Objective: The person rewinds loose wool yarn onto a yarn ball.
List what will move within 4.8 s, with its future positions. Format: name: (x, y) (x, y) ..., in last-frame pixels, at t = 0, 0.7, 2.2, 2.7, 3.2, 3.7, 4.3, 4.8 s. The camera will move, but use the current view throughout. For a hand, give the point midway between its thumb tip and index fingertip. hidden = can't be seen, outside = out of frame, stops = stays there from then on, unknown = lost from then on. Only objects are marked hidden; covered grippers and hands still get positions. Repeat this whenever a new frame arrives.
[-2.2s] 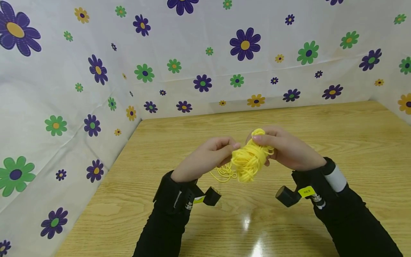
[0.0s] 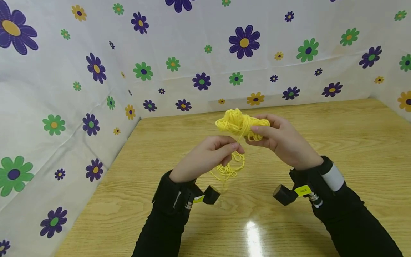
yellow yarn ball: (242, 125) (243, 142) (242, 152) (242, 137) (241, 127) (241, 124) (244, 141) (245, 161)
right hand: (240, 125) (241, 135) (238, 144) (238, 135) (240, 127) (242, 124) (244, 132) (239, 148)

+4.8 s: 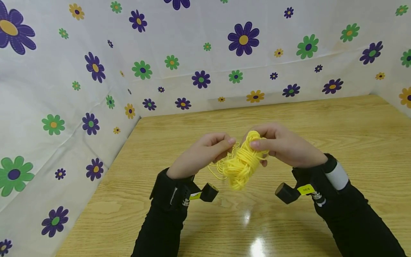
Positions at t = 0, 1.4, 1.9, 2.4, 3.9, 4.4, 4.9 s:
yellow yarn ball: (245, 160) (244, 137) (241, 123) (245, 117) (243, 162) (242, 162) (241, 152)
left hand: (223, 146) (225, 143) (228, 145) (232, 148) (222, 143) stops
right hand: (239, 146) (237, 133) (241, 123) (245, 117) (238, 148) (236, 150) (236, 143)

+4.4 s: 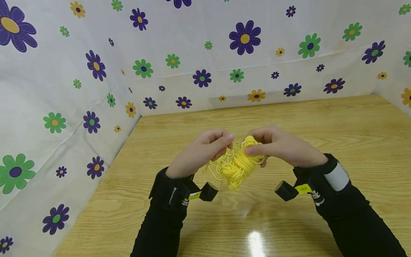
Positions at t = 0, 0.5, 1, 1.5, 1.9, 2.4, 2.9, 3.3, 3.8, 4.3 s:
yellow yarn ball: (243, 161) (241, 152) (242, 132) (247, 117) (251, 112) (252, 117) (250, 135) (244, 154) (240, 160) (239, 156)
right hand: (236, 150) (237, 143) (239, 129) (247, 117) (251, 112) (251, 113) (248, 126) (240, 142) (236, 149) (236, 146)

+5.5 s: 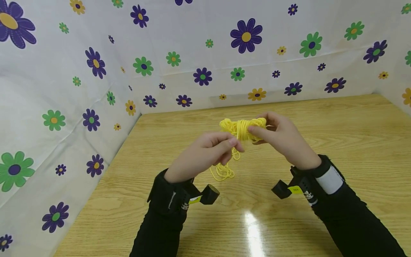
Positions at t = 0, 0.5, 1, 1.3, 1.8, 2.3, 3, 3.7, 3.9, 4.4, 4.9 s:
yellow yarn ball: (243, 129) (243, 120) (245, 125) (247, 131) (248, 152) (246, 163) (246, 153) (244, 130) (245, 125) (249, 116) (253, 114)
left hand: (230, 145) (235, 148) (236, 145) (232, 146) (230, 148) (225, 147) (227, 145) (230, 146) (231, 147) (233, 151) (234, 153)
right hand: (240, 126) (243, 119) (246, 121) (247, 124) (244, 138) (241, 148) (241, 142) (240, 128) (243, 124) (250, 116) (251, 112)

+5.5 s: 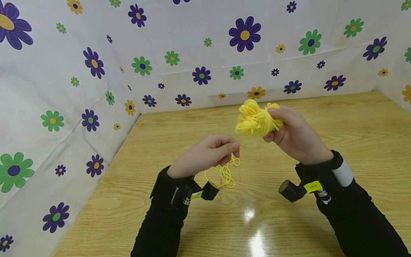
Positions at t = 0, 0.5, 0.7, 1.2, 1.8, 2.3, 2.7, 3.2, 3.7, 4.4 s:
yellow yarn ball: (258, 120) (261, 137) (262, 146) (250, 163) (244, 155) (243, 133) (243, 122) (245, 119) (247, 124) (247, 156)
left hand: (229, 150) (227, 147) (225, 146) (223, 144) (225, 144) (227, 144) (231, 148) (236, 150) (234, 148) (228, 147)
right hand: (252, 114) (250, 125) (248, 132) (242, 147) (239, 144) (238, 130) (242, 120) (246, 116) (247, 118) (242, 140)

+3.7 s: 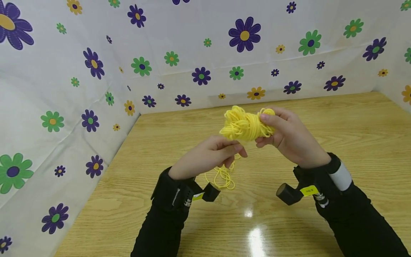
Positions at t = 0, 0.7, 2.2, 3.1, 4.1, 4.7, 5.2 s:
yellow yarn ball: (247, 125) (247, 157) (244, 150) (244, 122) (244, 125) (245, 148) (242, 162)
left hand: (234, 149) (228, 148) (223, 148) (231, 150) (232, 149) (225, 146) (222, 144)
right hand: (247, 119) (242, 140) (238, 139) (244, 119) (246, 120) (243, 135) (238, 147)

